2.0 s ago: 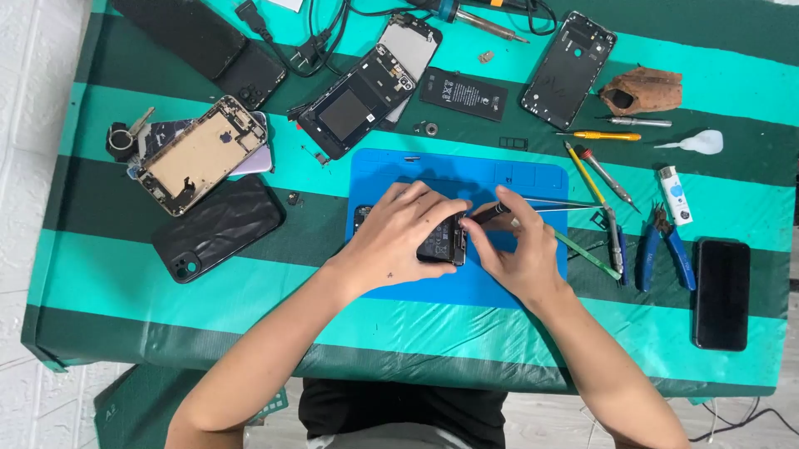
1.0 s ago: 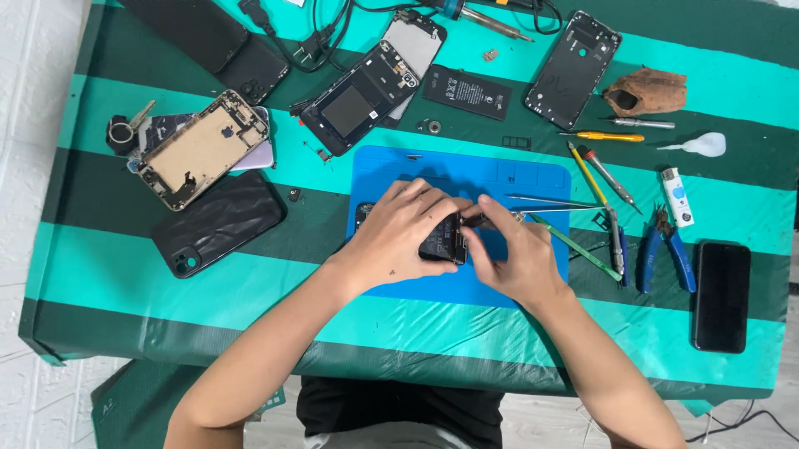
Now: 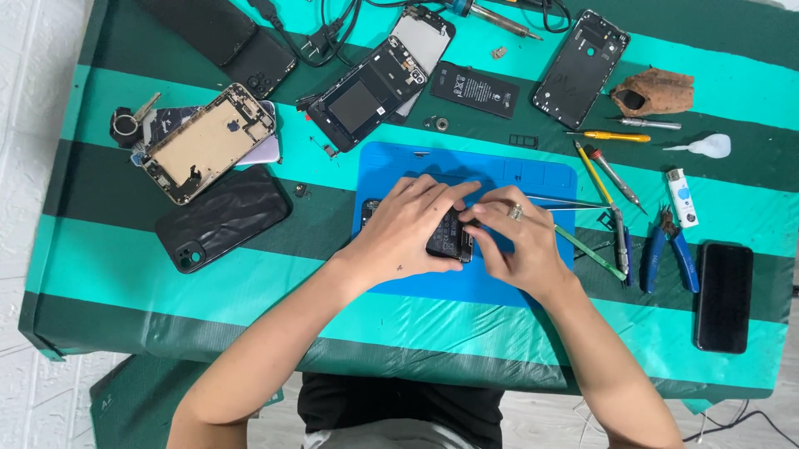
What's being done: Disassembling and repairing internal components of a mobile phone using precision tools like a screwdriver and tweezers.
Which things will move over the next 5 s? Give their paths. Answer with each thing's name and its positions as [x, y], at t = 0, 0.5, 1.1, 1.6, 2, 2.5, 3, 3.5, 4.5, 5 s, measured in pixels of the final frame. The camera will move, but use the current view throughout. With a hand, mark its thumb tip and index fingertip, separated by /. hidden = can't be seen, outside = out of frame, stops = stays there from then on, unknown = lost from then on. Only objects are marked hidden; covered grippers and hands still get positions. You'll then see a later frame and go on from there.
opened black smartphone: [432, 232] [431, 232] [431, 231] [431, 235] [438, 230] [442, 241] [445, 245] [443, 239] [445, 239] [440, 234]
black precision screwdriver: [478, 221] [478, 220] [482, 220] [568, 207] [518, 230] [523, 243] [519, 244] [518, 240] stops
left hand: [457, 267]/[472, 190] [456, 268]/[451, 218] [462, 267]/[448, 203] [448, 264]/[453, 213] [461, 240]/[476, 201] [470, 252]/[483, 223] [466, 263]/[485, 235] [473, 251]/[480, 223] [477, 252]/[476, 212] [477, 253]/[457, 185]
right hand: [466, 225]/[469, 209] [466, 229]/[481, 204] [473, 220]/[484, 205] [549, 210]/[582, 169] [479, 232]/[476, 215] [475, 238]/[473, 239] [482, 239]/[477, 241] [480, 236]/[478, 238] [482, 235]/[475, 230] [495, 248]/[470, 221]

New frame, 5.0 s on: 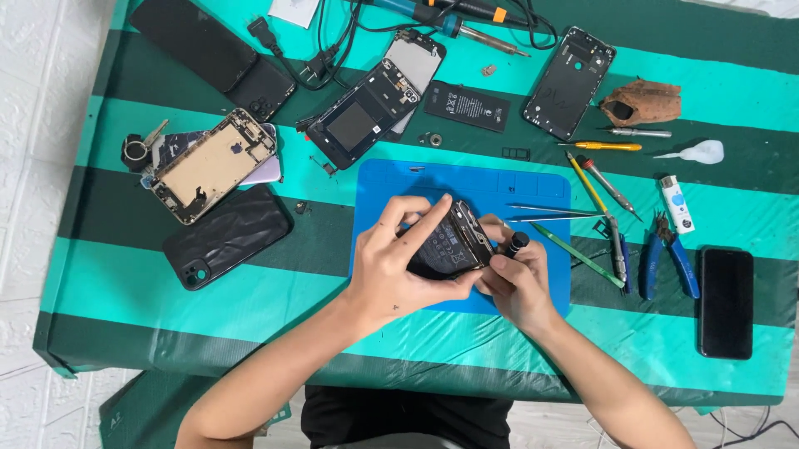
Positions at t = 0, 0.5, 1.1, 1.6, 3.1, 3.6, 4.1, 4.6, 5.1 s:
opened black smartphone: [436, 247] [429, 255] [430, 246] [426, 244] [417, 248] [406, 242] [422, 244] [461, 196] [457, 213]
black precision screwdriver: [513, 246] [627, 199] [577, 170] [578, 176] [636, 181] [516, 260] [523, 267] [532, 276] [541, 285]
left hand: [470, 265]/[447, 200] [450, 283]/[456, 225] [451, 270]/[461, 223] [463, 255]/[464, 217] [509, 170]/[499, 177] [376, 280]/[370, 232] [396, 286]/[393, 206] [458, 199]/[455, 184] [454, 203]/[471, 191]
right hand: [489, 259]/[464, 234] [643, 190]/[614, 188] [600, 161]/[571, 162] [608, 165]/[578, 168] [622, 167]/[593, 175] [506, 260]/[516, 242] [435, 278]/[419, 222] [492, 214]/[460, 182] [450, 267]/[466, 210]

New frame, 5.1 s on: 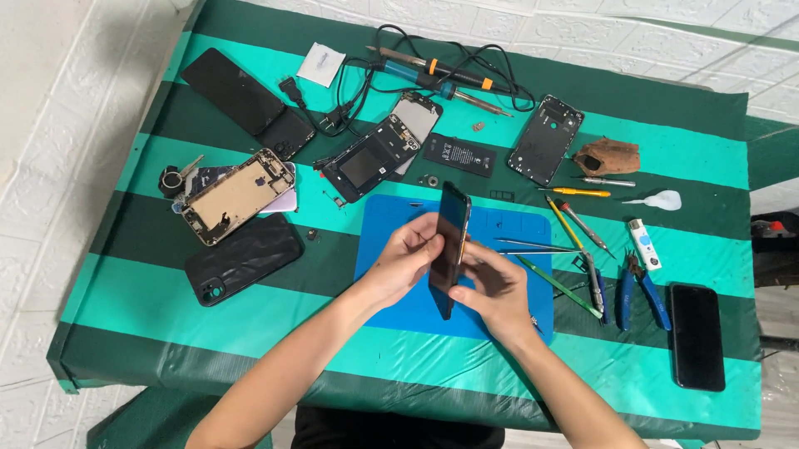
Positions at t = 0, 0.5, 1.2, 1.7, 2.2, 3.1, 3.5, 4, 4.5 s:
opened black smartphone: [449, 246] [464, 237] [459, 234] [459, 236] [470, 241] stops
left hand: [447, 234]/[462, 225] [467, 268]/[470, 219] [457, 257]/[463, 223] [461, 263]/[461, 221] [468, 274]/[461, 222] stops
right hand: [443, 292]/[457, 242] [447, 273]/[471, 235] [461, 266]/[466, 232] [464, 262]/[464, 234] [476, 262]/[479, 252] [471, 261]/[472, 251] [473, 263]/[472, 238] stops

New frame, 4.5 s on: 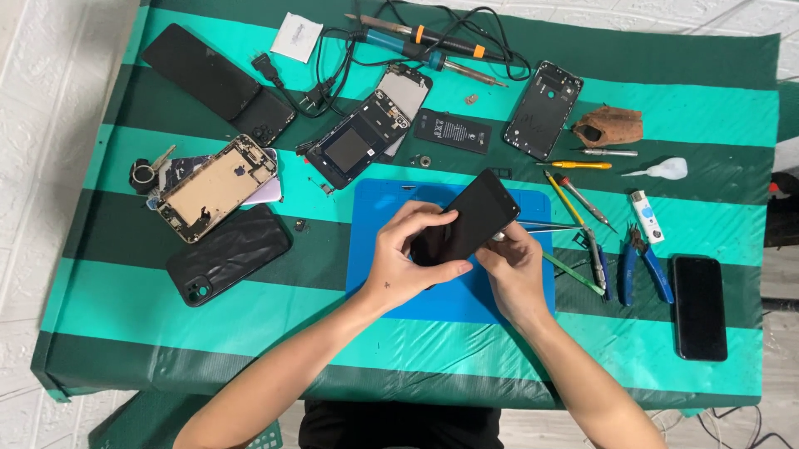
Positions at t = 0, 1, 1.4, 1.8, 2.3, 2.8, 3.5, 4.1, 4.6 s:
opened black smartphone: [466, 224] [466, 225] [465, 224] [464, 226] [465, 224] [465, 226] [432, 226] stops
left hand: [469, 264]/[457, 213] [468, 264]/[457, 214] [468, 264]/[458, 213] [468, 264]/[458, 213] [468, 263]/[458, 213] [467, 265]/[458, 213] [434, 230]/[449, 202] [422, 208]/[444, 198] [429, 216]/[450, 202]
right hand: [473, 249]/[471, 214] [471, 252]/[470, 220] [472, 251]/[469, 219] [470, 249]/[470, 221] [469, 251]/[469, 218] [469, 254]/[470, 222] [580, 189]/[572, 199] [575, 208]/[581, 200] [603, 211]/[605, 200]

